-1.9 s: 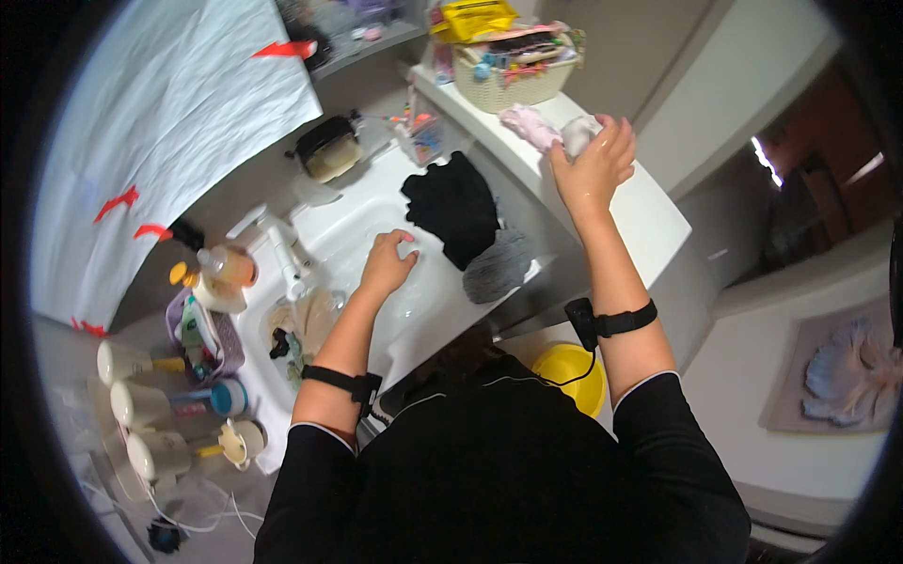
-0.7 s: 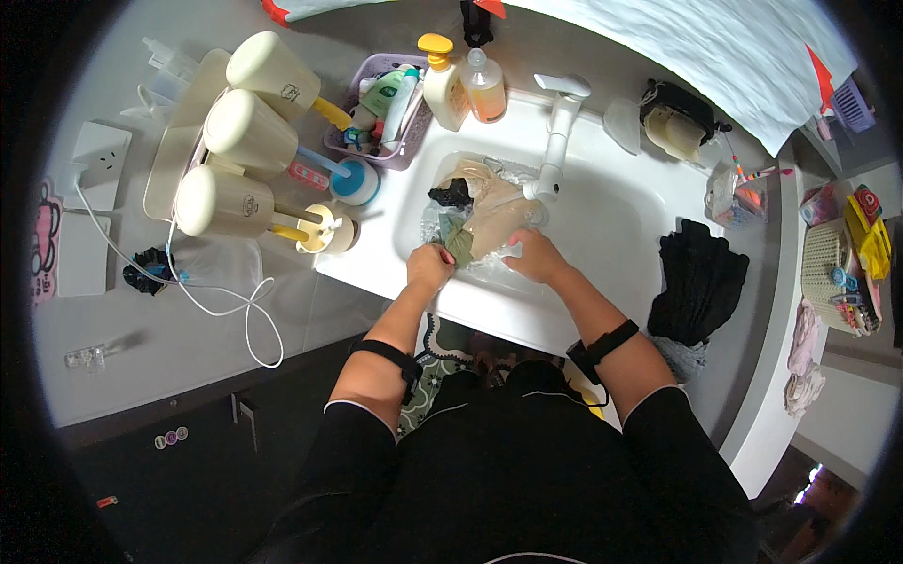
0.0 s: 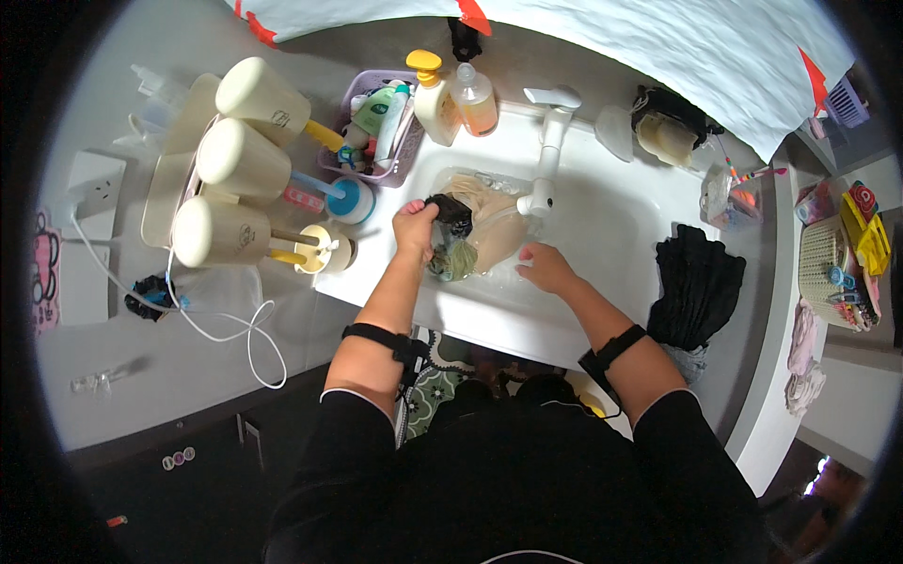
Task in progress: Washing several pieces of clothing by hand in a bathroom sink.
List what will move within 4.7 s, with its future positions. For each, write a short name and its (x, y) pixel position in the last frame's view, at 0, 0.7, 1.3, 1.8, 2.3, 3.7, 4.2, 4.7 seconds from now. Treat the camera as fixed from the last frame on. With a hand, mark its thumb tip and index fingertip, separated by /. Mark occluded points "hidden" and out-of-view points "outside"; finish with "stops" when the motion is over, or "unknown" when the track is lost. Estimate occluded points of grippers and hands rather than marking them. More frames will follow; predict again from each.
small black garment: (450, 214) (426, 209) (555, 260) (544, 269) (553, 260) (548, 246) (551, 258) (534, 250)
white faucet lever: (552, 97) (552, 97) (552, 97) (552, 97) (551, 98) (567, 112) stops
left hand: (437, 200)/(431, 201) (371, 202)/(374, 193) (526, 246)/(519, 255) (536, 242)/(542, 254) (532, 231)/(520, 215) (537, 228)/(552, 230) (527, 267)/(518, 245) (531, 224)/(541, 225)
right hand: (518, 268)/(524, 255) (449, 213)/(449, 207) (581, 250)/(597, 239) (558, 261)/(565, 243) (555, 163)/(561, 107) (541, 244)/(553, 252) (561, 265)/(566, 238) (523, 262)/(531, 253)

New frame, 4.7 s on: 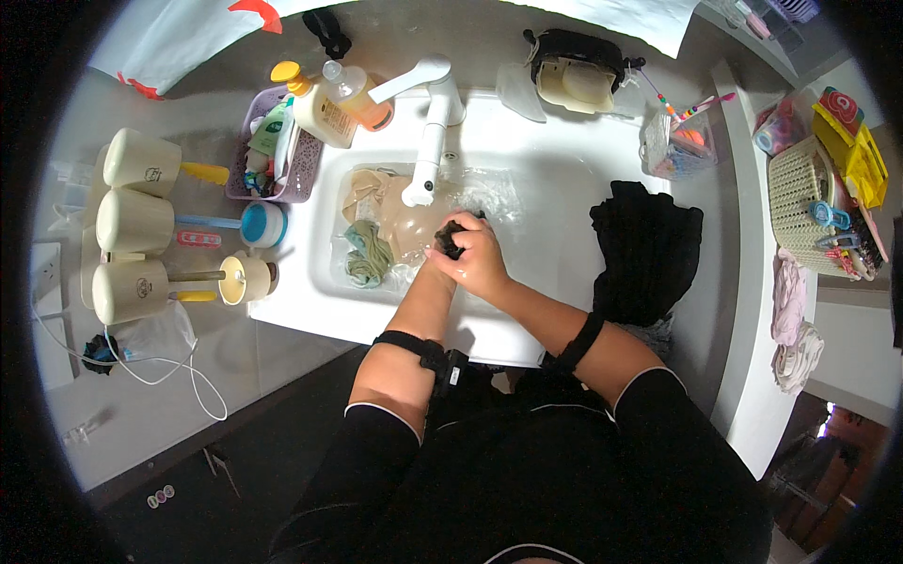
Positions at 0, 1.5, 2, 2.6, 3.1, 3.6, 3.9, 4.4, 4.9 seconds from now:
small black garment: (450, 240) (481, 247) (475, 252) (456, 237) (484, 242) (451, 230) (479, 228) (485, 251) (477, 222)
left hand: (451, 211)/(460, 210) (482, 215)/(496, 222) (447, 249)/(439, 236) (450, 213)/(463, 218) (475, 259)/(458, 228) (439, 199)/(457, 198) (471, 196)/(489, 198) (469, 265)/(460, 243) (491, 235)/(478, 212)
right hand: (435, 255)/(445, 244) (477, 213)/(493, 218) (490, 253)/(497, 225) (442, 238)/(452, 239) (490, 265)/(488, 230) (433, 236)/(445, 231) (472, 200)/(488, 209) (498, 266)/(493, 232) (471, 213)/(470, 211)

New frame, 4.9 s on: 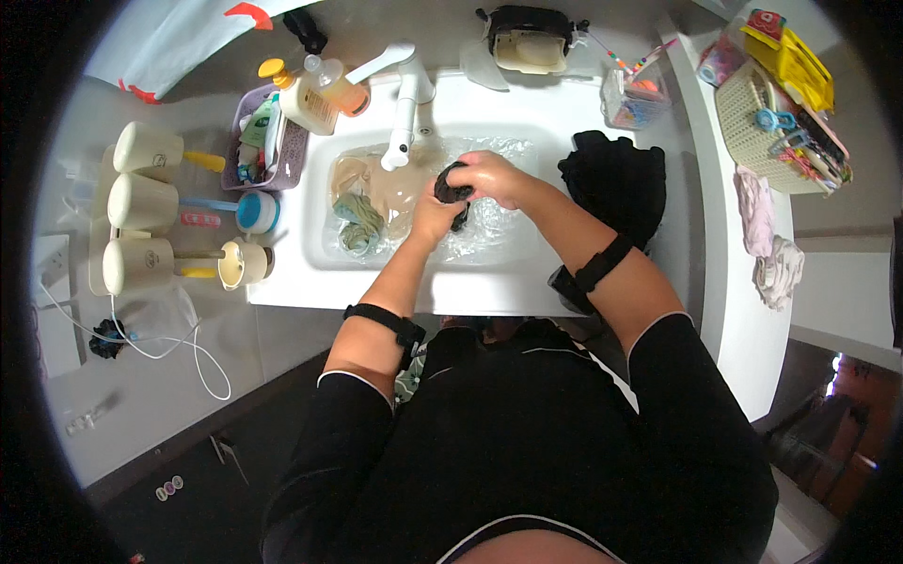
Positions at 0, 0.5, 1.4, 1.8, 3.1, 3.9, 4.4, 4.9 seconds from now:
small black garment: (453, 186) (481, 180) (463, 170) (446, 171) (624, 173) (765, 324) (761, 316) (761, 316)
left hand: (468, 199)/(455, 179) (483, 197)/(476, 153) (442, 140)/(462, 146) (467, 147)/(484, 157) (501, 160)/(502, 159) (534, 194)/(537, 188) (405, 206)/(404, 198) (373, 229)/(364, 228)
right hand: (445, 175)/(445, 175) (488, 139)/(457, 156) (472, 148)/(483, 153) (451, 160)/(458, 157) (613, 154)/(641, 161) (710, 245)/(748, 249) (469, 206)/(471, 191) (436, 233)/(434, 214)

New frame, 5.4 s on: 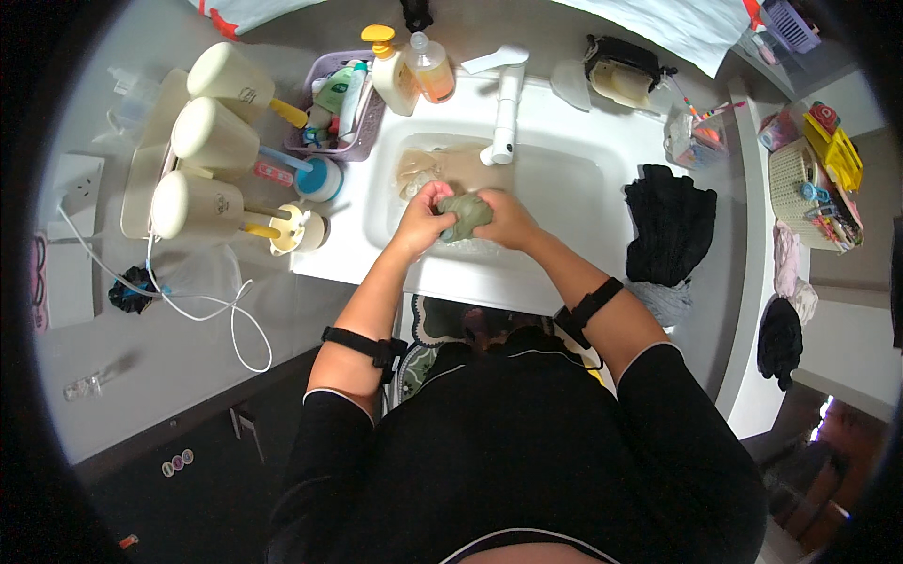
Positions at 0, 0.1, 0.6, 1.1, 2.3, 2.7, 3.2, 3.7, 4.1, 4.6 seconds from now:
green underwear: (463, 216) (484, 209) (557, 216) (532, 215) (503, 215) (511, 225) (525, 242) (548, 248) (550, 250) (561, 246)
beige garment: (444, 169) (444, 169) (440, 181) (413, 195) (425, 190) stops
left hand: (458, 212)/(453, 195) (474, 205)/(470, 186) (480, 199)/(491, 191) (423, 216)/(419, 208) (470, 178)/(480, 175) (467, 196)/(472, 191) (474, 231)/(477, 225) (499, 220)/(492, 226) (491, 237)/(494, 216) (512, 213)/(505, 196)
right hand: (475, 229)/(474, 201) (498, 223)/(502, 202) (561, 228)/(571, 212) (540, 222)/(550, 206) (538, 224)/(541, 200) (561, 222)/(563, 208) (551, 272)/(561, 261) (595, 248)/(594, 258) (592, 254)/(594, 265) (602, 248)/(605, 253)

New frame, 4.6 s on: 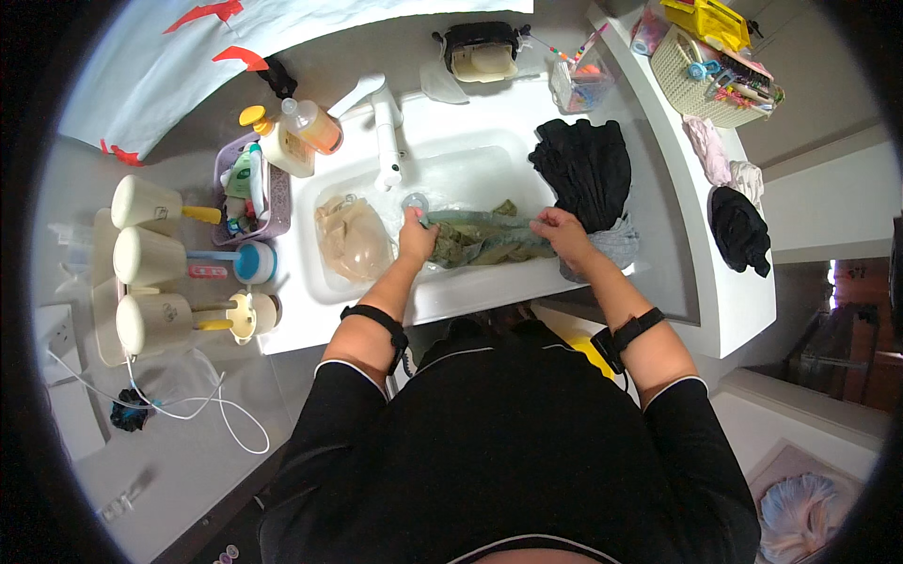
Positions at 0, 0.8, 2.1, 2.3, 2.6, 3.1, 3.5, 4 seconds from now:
green underwear: (484, 237) (434, 229) (441, 219) (442, 236) (425, 231) (436, 224) (443, 225) (425, 220)
left hand: (435, 226)/(423, 213) (339, 221)/(342, 214) (424, 253)/(412, 227) (432, 248)/(415, 231) (399, 206)/(416, 209) (423, 198)/(442, 202) (428, 242)/(409, 223) (406, 198)/(434, 199)
right hand: (528, 222)/(534, 225) (535, 206)/(513, 199) (468, 240)/(455, 192) (462, 245)/(451, 205) (423, 225)/(424, 215) (424, 197)/(440, 199) (449, 231)/(452, 197) (416, 214)/(417, 207)

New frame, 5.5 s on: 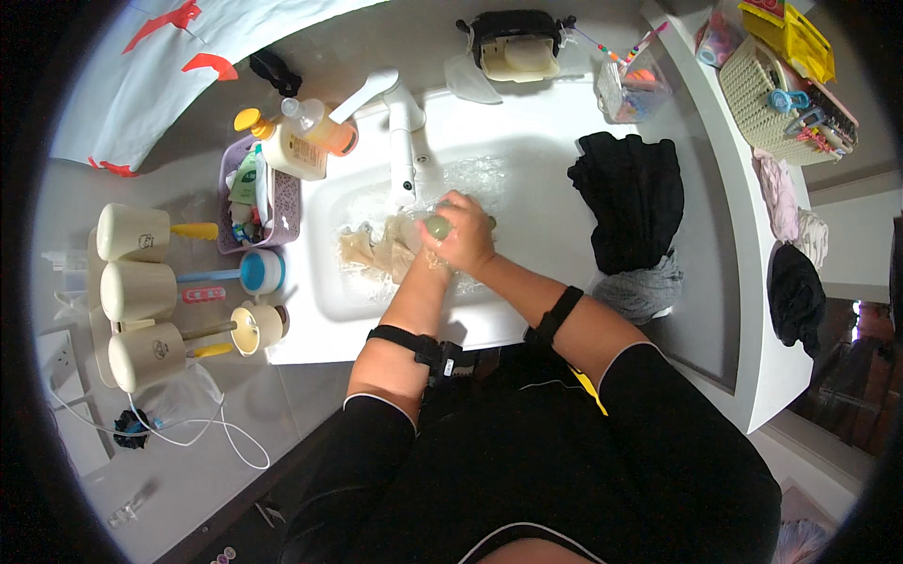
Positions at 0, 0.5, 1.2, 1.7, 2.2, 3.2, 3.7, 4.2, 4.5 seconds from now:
green underwear: (442, 227) (480, 227) (452, 217) (483, 214) (483, 224) (481, 223) (473, 221) (503, 201) (513, 222)
left hand: (480, 208)/(489, 211) (469, 233)/(455, 224) (451, 195)/(476, 202) (464, 198)/(478, 205) (450, 208)/(459, 217) (463, 235)/(442, 222) (479, 249)/(461, 201) (503, 204)/(494, 168) (524, 235)/(530, 193)
right hand: (428, 221)/(445, 217) (505, 206)/(507, 177) (445, 231)/(451, 225) (483, 188)/(494, 165) (482, 227)/(489, 193) (490, 244)/(491, 198) (489, 226)/(482, 202) (525, 172)/(504, 197) (510, 172)/(486, 191)

